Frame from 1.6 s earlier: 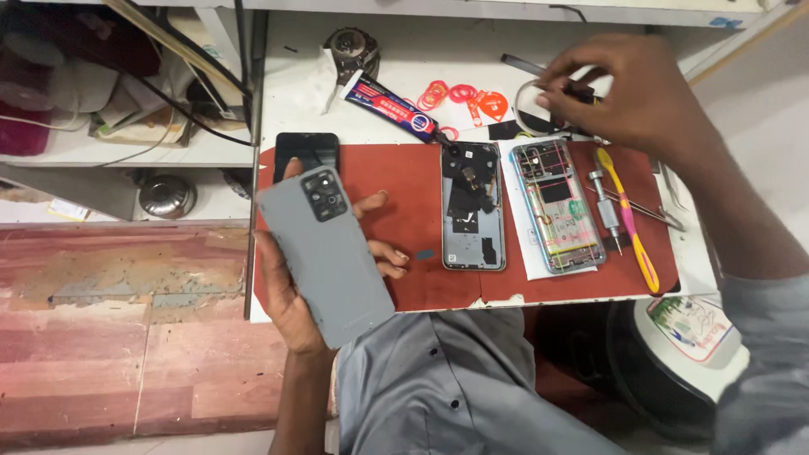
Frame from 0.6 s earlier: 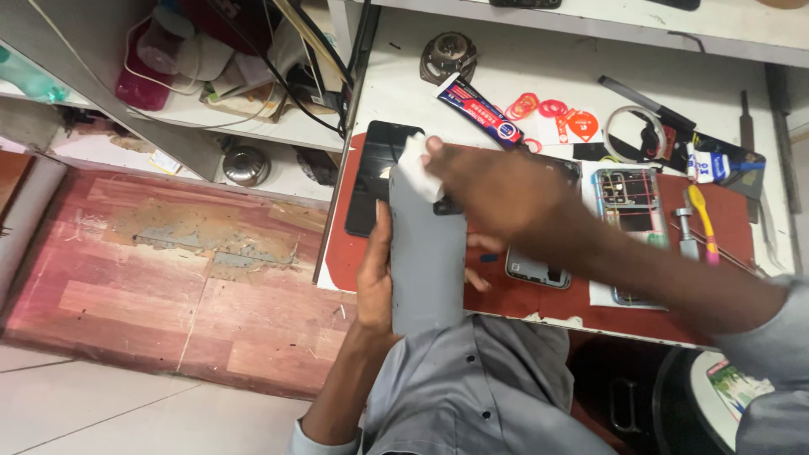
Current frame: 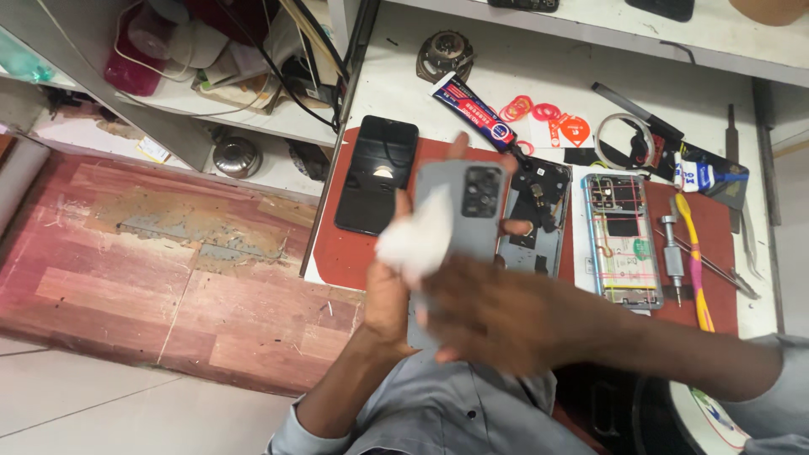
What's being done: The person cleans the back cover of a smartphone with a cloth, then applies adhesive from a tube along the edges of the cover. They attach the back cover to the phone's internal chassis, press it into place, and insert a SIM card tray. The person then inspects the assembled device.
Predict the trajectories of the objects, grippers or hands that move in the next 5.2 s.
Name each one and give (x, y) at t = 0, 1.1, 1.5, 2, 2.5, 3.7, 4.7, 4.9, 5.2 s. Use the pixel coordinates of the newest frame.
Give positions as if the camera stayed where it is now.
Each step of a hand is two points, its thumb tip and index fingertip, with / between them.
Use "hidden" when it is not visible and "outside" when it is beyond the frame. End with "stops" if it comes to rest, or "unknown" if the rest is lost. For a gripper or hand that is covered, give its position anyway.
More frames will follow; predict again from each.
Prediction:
gray phone back cover: (458, 246) (435, 218) (438, 220) (456, 229) (472, 256) (351, 221) (535, 326) (488, 336) (443, 314)
white cleaning cloth: (417, 235) (468, 206) (459, 275) (434, 280) (453, 234) (462, 145) (491, 141) stops
blue and red adhesive tube: (474, 111) (474, 111) (474, 111) (474, 111) (474, 111) (474, 111) (673, 288) (607, 404) (592, 418)
left hand: (390, 188)/(483, 170) (378, 190)/(454, 172) (371, 189)/(459, 149) (383, 183)/(469, 147) (409, 200)/(499, 207) (339, 201)/(361, 164) (514, 313)/(579, 311) (451, 310)/(525, 314) (432, 312)/(489, 366)
right hand: (455, 351)/(434, 304) (493, 295)/(463, 217) (479, 357)/(448, 302) (482, 415)/(425, 301) (481, 337)/(444, 242) (489, 173)/(475, 146) (684, 311)/(651, 264) (544, 384)/(567, 334) (532, 399)/(563, 370)

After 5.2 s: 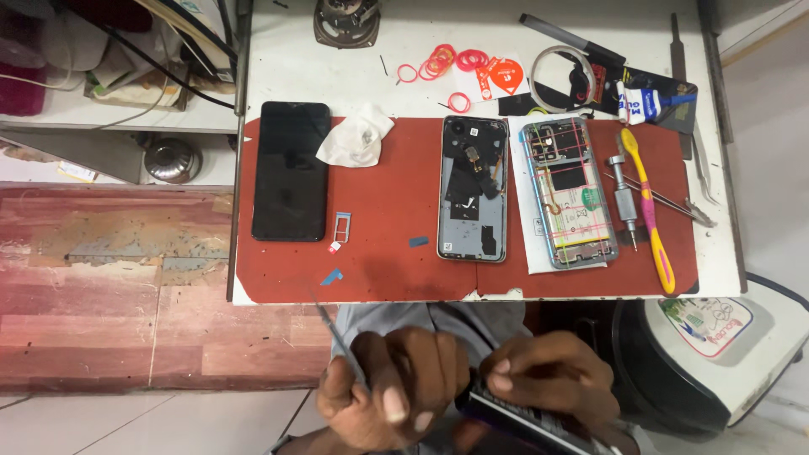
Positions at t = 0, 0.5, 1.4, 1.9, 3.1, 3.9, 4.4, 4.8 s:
gray phone back cover: (348, 354) (294, 349) (396, 236) (381, 221) (334, 230) stops
blue and red adhesive tube: (531, 423) (527, 406) (643, 317) (586, 268) (412, 244) stops
black adhesive tube cap: hidden hidden (536, 261) (484, 197) (415, 154) stops
blue phone chassis with white battery: (568, 192) (568, 192) (568, 192) (568, 192) (566, 191) (478, 273) (475, 254) (490, 315)
bunch of pink and green rubber bands: (568, 192) (568, 192) (568, 192) (568, 192) (566, 191) (481, 263) (488, 252) (500, 303)
left hand: (327, 361)/(392, 415) (240, 304)/(289, 317) (386, 209)/(411, 200) (391, 194)/(320, 125) (436, 253)/(440, 228) (444, 264)/(509, 233) (474, 292)/(479, 198) (432, 289)/(519, 217)
right hand: (470, 413)/(494, 378) (518, 442)/(544, 435) (678, 327)/(608, 272) (609, 264)/(554, 217) (536, 239)/(603, 168) (536, 239)/(552, 218) (523, 274)/(526, 263) (649, 254)/(591, 224)

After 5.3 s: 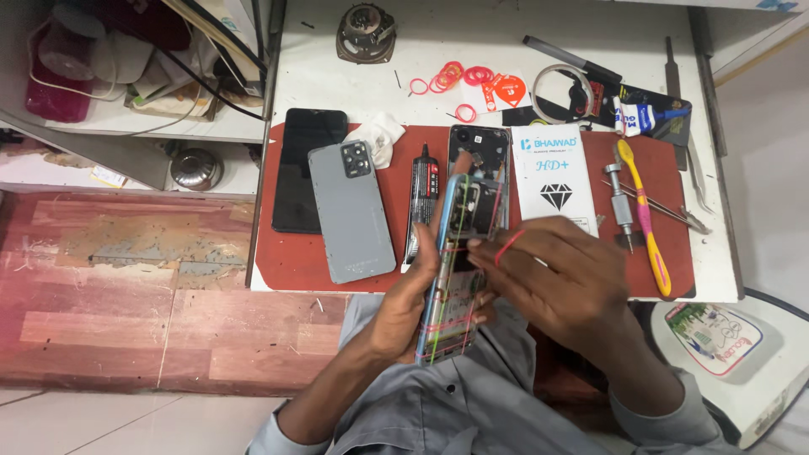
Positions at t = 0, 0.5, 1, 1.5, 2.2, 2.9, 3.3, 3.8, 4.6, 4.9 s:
blue phone chassis with white battery: (455, 269) (457, 284) (492, 310) (448, 241) (427, 228) (390, 217) (408, 218) (360, 211) (431, 242) (440, 234)
bunch of pink and green rubber bands: (506, 249) (532, 290) (643, 240) (489, 256) (458, 247) (475, 252) (467, 233) (589, 292) (481, 210) (489, 213)
left hand: (414, 231)/(462, 189) (486, 305)/(480, 194) (462, 288)/(529, 258) (409, 209)/(467, 190) (418, 213)/(430, 207) (341, 214)/(390, 169) (369, 200)/(393, 157) (331, 210)/(358, 179) (416, 253)/(398, 165) (441, 276)/(427, 180)
right hand: (483, 267)/(488, 249) (563, 299)/(567, 309) (690, 274)/(661, 291) (465, 266)/(466, 253) (463, 286)/(465, 260) (447, 270)/(453, 250) (465, 266)/(464, 248) (558, 282)/(586, 305) (464, 219)/(466, 194) (462, 232)/(470, 207)

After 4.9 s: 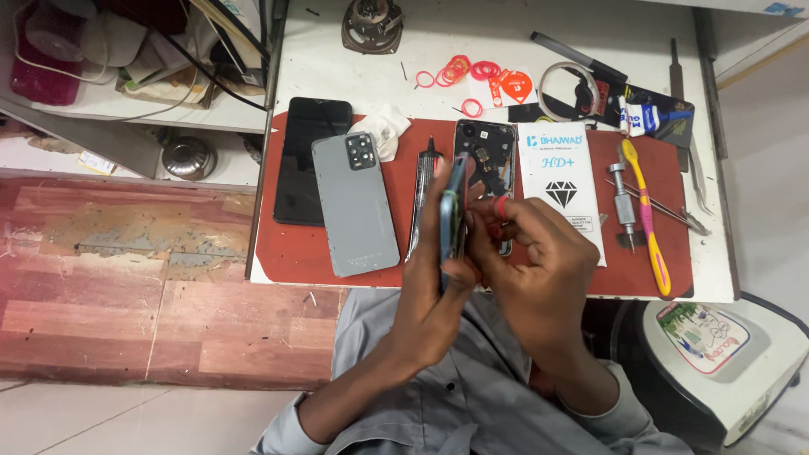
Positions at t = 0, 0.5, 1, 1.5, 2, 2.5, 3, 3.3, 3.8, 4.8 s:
blue phone chassis with white battery: (453, 227) (444, 224) (438, 232) (441, 238) (454, 226) (422, 232) (387, 258) (369, 257) (376, 256) (367, 238)
bunch of pink and green rubber bands: (501, 207) (491, 208) (561, 211) (480, 227) (490, 231) (476, 344) (506, 74) (489, 77) (503, 83) (503, 105)
left hand: (454, 270)/(438, 172) (448, 214)/(418, 146) (393, 199)/(414, 139) (411, 226)/(419, 144) (464, 226)/(453, 156) (355, 207)/(359, 139) (332, 228)/(348, 163) (312, 233)/(334, 167) (329, 232)/(349, 169) (303, 214)/(322, 150)
right hand: (472, 226)/(481, 201) (522, 211)/(511, 221) (585, 177)/(599, 223) (456, 230)/(458, 209) (527, 228)/(505, 252) (489, 316)/(489, 336) (528, 67)/(500, 76) (496, 77)/(497, 64) (510, 91)/(506, 69) (536, 137)/(518, 110)

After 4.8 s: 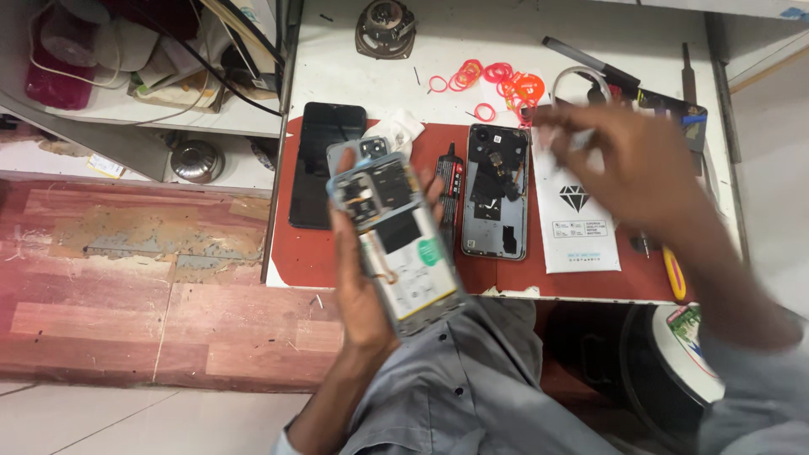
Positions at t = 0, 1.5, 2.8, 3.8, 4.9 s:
gray phone back cover: (350, 154) (364, 226) (334, 193) (490, 267) (483, 265)
blue and red adhesive tube: (449, 190) (443, 212) (560, 257) (587, 283) (551, 311)
black adhesive tube cap: (451, 149) (451, 149) (526, 201) (387, 215) (387, 215)
blue phone chassis with white battery: (397, 244) (590, 215) stops
left hand: (332, 219)/(348, 156) (397, 258)/(319, 168) (368, 219)/(312, 133) (404, 224)/(497, 171) (397, 233)/(498, 182)
right hand: (556, 147)/(538, 121) (411, 230)/(462, 169) (550, 291)/(562, 230) (648, 321)/(587, 234) (591, 340)/(544, 264)

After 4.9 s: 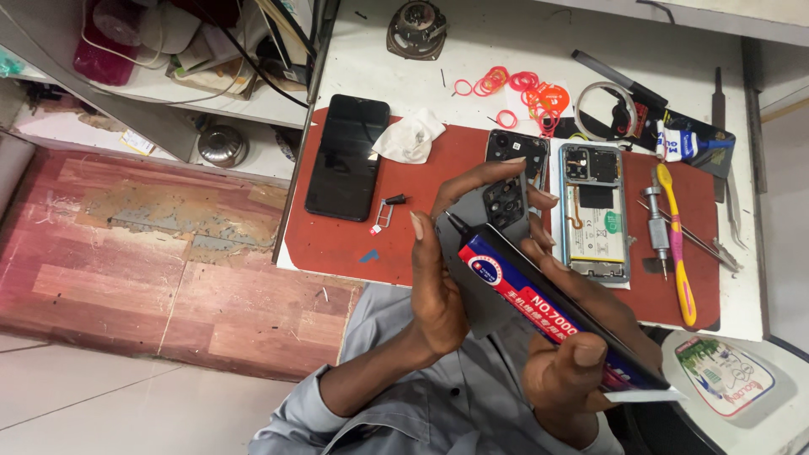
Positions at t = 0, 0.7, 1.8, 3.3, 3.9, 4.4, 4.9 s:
gray phone back cover: (487, 257) (487, 259) (489, 260) (487, 262) (489, 263) (488, 266) (524, 242)
blue and red adhesive tube: (556, 313) (563, 313) (569, 308) (593, 297) (601, 295) (610, 295) (645, 233)
left hand: (403, 217)/(508, 176) (402, 222)/(508, 169) (406, 225)/(512, 166) (403, 226)/(506, 170) (404, 227)/(509, 168) (427, 260)/(446, 205) (530, 261)/(422, 173)
right hand: (591, 340)/(551, 264) (599, 340)/(556, 268) (618, 334)/(579, 268) (639, 318)/(606, 261) (647, 312)/(611, 259) (653, 311)/(624, 265) (706, 272)/(642, 209)

